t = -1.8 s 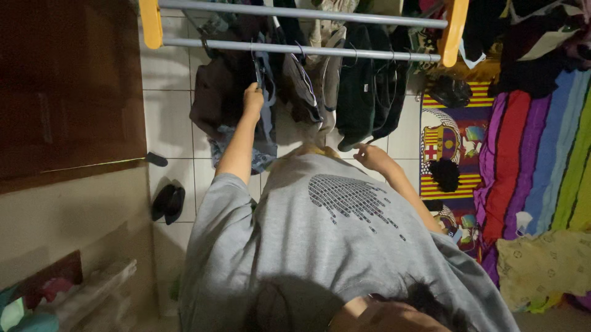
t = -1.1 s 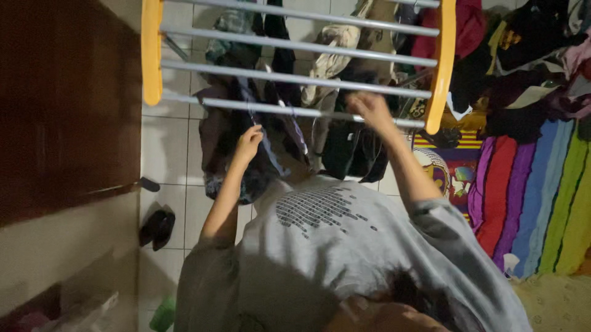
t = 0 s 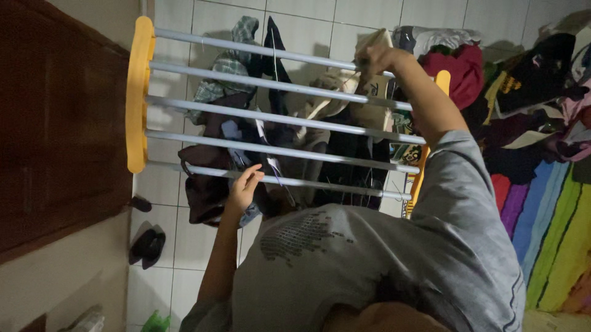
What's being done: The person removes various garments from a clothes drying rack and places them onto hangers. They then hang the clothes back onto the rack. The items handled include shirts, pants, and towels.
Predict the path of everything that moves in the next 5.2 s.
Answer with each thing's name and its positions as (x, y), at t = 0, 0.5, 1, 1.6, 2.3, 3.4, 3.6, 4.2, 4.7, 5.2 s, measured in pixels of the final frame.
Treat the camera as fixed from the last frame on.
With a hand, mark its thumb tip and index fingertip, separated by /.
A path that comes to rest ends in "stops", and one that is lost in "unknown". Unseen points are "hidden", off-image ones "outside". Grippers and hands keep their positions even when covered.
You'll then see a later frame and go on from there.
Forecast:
cream patterned garment: (331, 97) hidden hidden (299, 222) (331, 222) (334, 241) (334, 241) (349, 246) (347, 263) (349, 266)
thin wire hanger: (346, 81) hidden hidden outside (375, 330) outside (379, 329) (394, 328) outside outside
left hand: (259, 175)/(260, 166) (260, 174)/(262, 165) (253, 173)/(255, 156) (284, 220)/(302, 211) (348, 287)/(348, 262) (371, 298)/(374, 277) (369, 282)/(367, 267) (298, 255)/(302, 246) (358, 263)/(345, 259) (334, 251)/(333, 248)

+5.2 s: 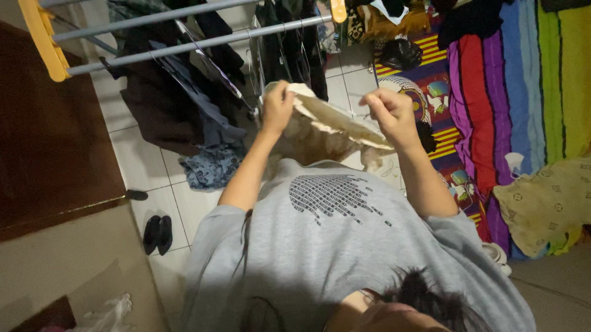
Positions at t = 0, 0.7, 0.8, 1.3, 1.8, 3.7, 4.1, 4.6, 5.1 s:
cream patterned garment: (328, 127) (302, 122) (302, 128) (346, 115) (402, 120) hidden (419, 14) stops
thin wire hanger: (356, 118) (349, 147) (396, 134) (327, 85) hidden hidden outside outside (300, 13)
left hand: (291, 90)/(290, 90) (250, 79)/(251, 83) (259, 86)/(261, 86) (344, 116)/(356, 113) (345, 137)/(357, 110) (282, 56)/(285, 45) (317, 32)/(314, 18) (374, 13)/(381, 2) (288, 48)/(291, 42)
right hand: (369, 99)/(363, 107) (435, 118)/(426, 128) (486, 100)/(474, 115) (350, 124)/(350, 105) (434, 106)/(436, 91) unknown

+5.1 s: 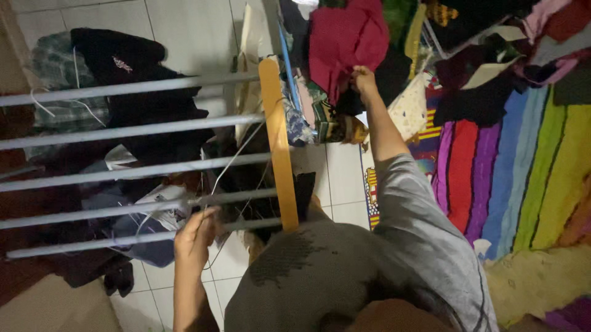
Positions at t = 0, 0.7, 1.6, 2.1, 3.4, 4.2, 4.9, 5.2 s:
thin wire hanger: (231, 171) (221, 206) (169, 313) (246, 315) outside outside outside outside
dark red shirt: (346, 44) (370, 35) (273, 220) (274, 225) (267, 229) (227, 220) (226, 226) (244, 227)
left hand: (209, 220)/(215, 209) (204, 220)/(210, 207) (173, 324)/(190, 306) outside/(228, 326) outside (146, 323)/(160, 312) outside outside
right hand: (350, 67)/(347, 58) (445, 31)/(448, 8) outside outside (249, 331)/(244, 330) outside outside (232, 300)/(251, 301)

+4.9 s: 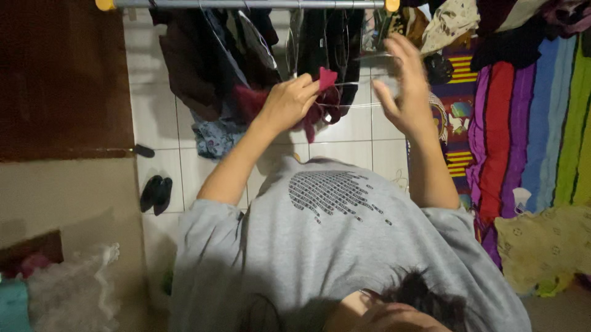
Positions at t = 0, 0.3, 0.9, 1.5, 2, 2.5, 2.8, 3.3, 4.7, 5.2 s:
thin wire hanger: (356, 88) (363, 83) (337, 75) (337, 70) (320, 71) (371, 79) (383, 94) (349, 101) hidden outside
dark red shirt: (305, 100) (315, 114) (333, 108) (330, 107) (328, 104) (332, 107) (319, 110) (351, 129) hidden outside
left hand: (319, 94)/(322, 86) (324, 99)/(324, 95) (276, 96)/(280, 85) (271, 96)/(277, 80) (274, 91)/(279, 80) (253, 91)/(255, 73) (239, 90)/(238, 86) (329, 114)/(337, 107) unknown
right hand: (383, 91)/(373, 90) (345, 109)/(358, 119) (407, 84)/(404, 85) (416, 92)/(420, 94) (396, 84)/(402, 81) (416, 94)/(410, 89) (416, 109)/(412, 106) (381, 103)/(382, 95) outside outside

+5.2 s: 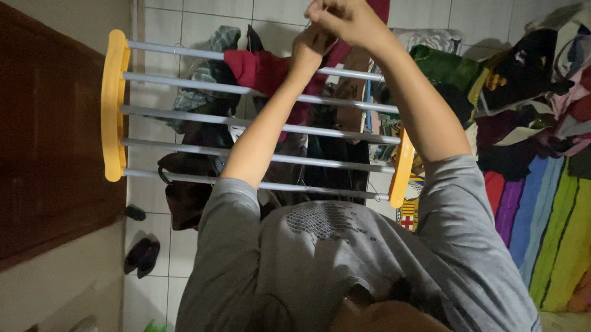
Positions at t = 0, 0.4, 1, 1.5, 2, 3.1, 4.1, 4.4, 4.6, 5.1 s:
thin wire hanger: (319, 32) (318, 51) (317, 74) (302, 81) stops
dark red shirt: (291, 74) (308, 47) (306, 91) (292, 99) stops
white jersey with dark stripes: (248, 192) (248, 192) (248, 192) (248, 192) (248, 192) (248, 192) (237, 200) (244, 239) (261, 258) (320, 295)
purple plastic hanger: hidden hidden hidden hidden (208, 209) (208, 209) (211, 207) (216, 275) (247, 296) outside
left hand: (325, 28)/(326, 24) (338, 8)/(337, 2) (307, 69)/(303, 52) (228, 139)/(225, 123) (180, 205)/(176, 193) (205, 236)/(203, 223) (225, 208)/(215, 189) (238, 212)/(231, 186) (255, 214)/(260, 204) (286, 247)/(299, 243)

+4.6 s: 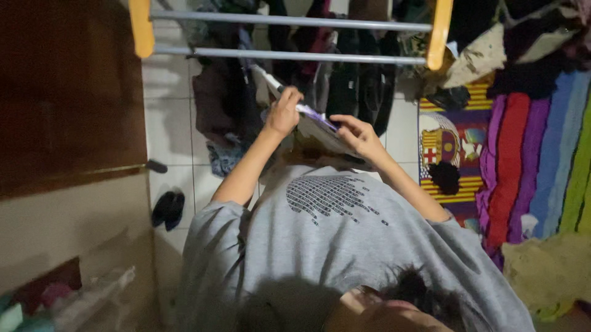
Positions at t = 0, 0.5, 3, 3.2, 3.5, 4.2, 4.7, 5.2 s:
white jersey with dark stripes: (314, 129) (365, 158) hidden outside outside outside outside hidden
purple plastic hanger: (319, 118) (437, 174) hidden hidden outside outside outside outside
black garment: (488, 15) (488, 15) (488, 15) (488, 15) (488, 15) (498, 13) (485, 9) (457, 1)
left hand: (298, 108)/(302, 95) (333, 134)/(345, 129) (392, 51)/(396, 39) (391, 57)/(390, 39) (388, 66)/(384, 48) (390, 66)/(384, 50) (410, 54)/(410, 27) (451, 28)/outside
right hand: (337, 129)/(330, 118) (397, 162)/(389, 158) unknown

